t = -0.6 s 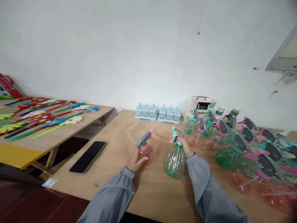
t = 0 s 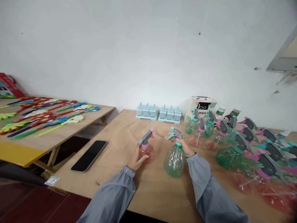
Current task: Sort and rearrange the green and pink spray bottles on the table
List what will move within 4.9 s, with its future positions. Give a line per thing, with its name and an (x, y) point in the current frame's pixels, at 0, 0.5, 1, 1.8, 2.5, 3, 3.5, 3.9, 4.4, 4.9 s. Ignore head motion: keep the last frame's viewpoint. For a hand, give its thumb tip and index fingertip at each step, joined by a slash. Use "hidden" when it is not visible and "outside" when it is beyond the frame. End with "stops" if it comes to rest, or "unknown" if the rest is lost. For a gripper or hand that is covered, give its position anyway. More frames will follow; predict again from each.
green spray bottle: (175, 157) (176, 157) (182, 154) (205, 149) (204, 149) stops
pink spray bottle: (147, 149) (147, 150) (147, 149) (147, 149) (146, 150) (146, 150) (148, 152) (148, 147) (149, 149) (152, 145)
left hand: (147, 154)/(144, 141) (147, 154)/(144, 141) (147, 153)/(144, 141) (148, 153)/(145, 141) (99, 151)/(84, 154) (105, 146)/(91, 147) (155, 150)/(157, 135) (154, 137)/(153, 132) (155, 142)/(156, 130) (154, 133)/(153, 127)
right hand: (175, 137)/(168, 135) (176, 138)/(169, 135) (185, 138)/(181, 136) (204, 144)/(205, 138) (204, 145)/(205, 140) (204, 145)/(204, 142) (205, 150)/(215, 142) (204, 149)/(212, 143) (202, 148)/(210, 143) (202, 148)/(210, 142)

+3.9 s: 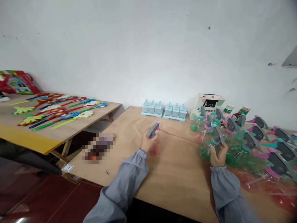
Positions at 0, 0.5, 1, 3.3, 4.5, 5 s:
green spray bottle: (209, 147) (208, 147) (208, 147) (208, 147) (207, 147) (200, 150)
right hand: (210, 146)/(219, 141) (208, 146)/(216, 140) (208, 145)/(216, 140) (208, 145)/(215, 139) (206, 146)/(212, 140) (198, 151)/(205, 141)

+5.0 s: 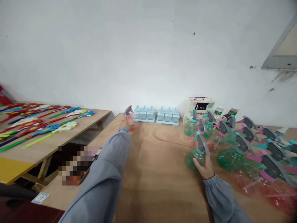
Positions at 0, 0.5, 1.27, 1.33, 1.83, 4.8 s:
green spray bottle: (196, 156) (181, 157) (156, 158) (154, 159) (150, 162) (124, 139)
pink spray bottle: (197, 136) (197, 136) (197, 136) (197, 136) (197, 141) (185, 154)

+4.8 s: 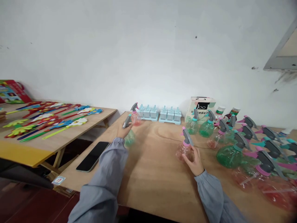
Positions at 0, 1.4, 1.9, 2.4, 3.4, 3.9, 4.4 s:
green spray bottle: (129, 134) (129, 124) stops
pink spray bottle: (185, 150) (183, 149) (170, 155) (161, 156) (160, 153) (158, 158) (162, 157)
green spray bottle: (192, 125) (192, 125) (192, 125) (191, 124) (192, 156) stops
left hand: (132, 124)/(132, 122) (133, 126)/(122, 117) (173, 147)/(168, 133) (167, 151)/(167, 139) (162, 141)/(167, 138) (164, 146)/(170, 141) (167, 145)/(168, 144)
right hand: (183, 154)/(188, 145) (180, 155)/(186, 145) (168, 164)/(171, 151) (189, 123)/(199, 120) (189, 160)/(198, 151) stops

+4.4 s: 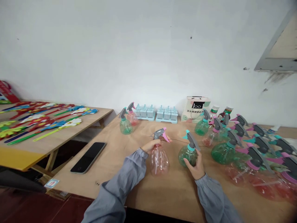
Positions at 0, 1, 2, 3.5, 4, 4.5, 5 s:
pink spray bottle: (159, 156) (159, 157) (123, 139) (117, 134) stops
green spray bottle: (188, 153) (188, 154) (188, 154) (178, 157) (163, 159) (156, 159) (156, 156)
pink spray bottle: (242, 170) (242, 170) (242, 170) (242, 170) (242, 170) (208, 156) (186, 147)
left hand: (163, 144)/(165, 143) (165, 145)/(166, 143) (126, 127)/(123, 123) (183, 154)/(175, 136) (165, 145)/(167, 136) (159, 144)/(164, 137) (158, 141)/(163, 139)
right hand: (185, 158)/(193, 149) (185, 159)/(193, 149) (185, 159)/(193, 149) (174, 165)/(180, 152) (238, 163)/(280, 169) unknown

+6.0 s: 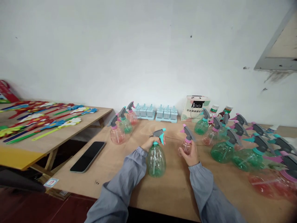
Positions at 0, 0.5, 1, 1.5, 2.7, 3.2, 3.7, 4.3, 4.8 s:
green spray bottle: (156, 157) (159, 155) (157, 156) hidden (105, 147) stops
pink spray bottle: (186, 146) (186, 146) (187, 146) (186, 146) (179, 150) (166, 154) (158, 155) stops
green spray bottle: (223, 149) (223, 149) (223, 149) (223, 149) (223, 149) (223, 149) (215, 149) (185, 149) (185, 148)
right hand: (181, 147)/(188, 140) (180, 147)/(187, 140) (180, 148)/(188, 139) (180, 148)/(188, 139) (179, 153)/(180, 144) (218, 147)/(235, 142) (207, 145)/(220, 141) (181, 151)/(189, 141) (181, 151)/(190, 141)

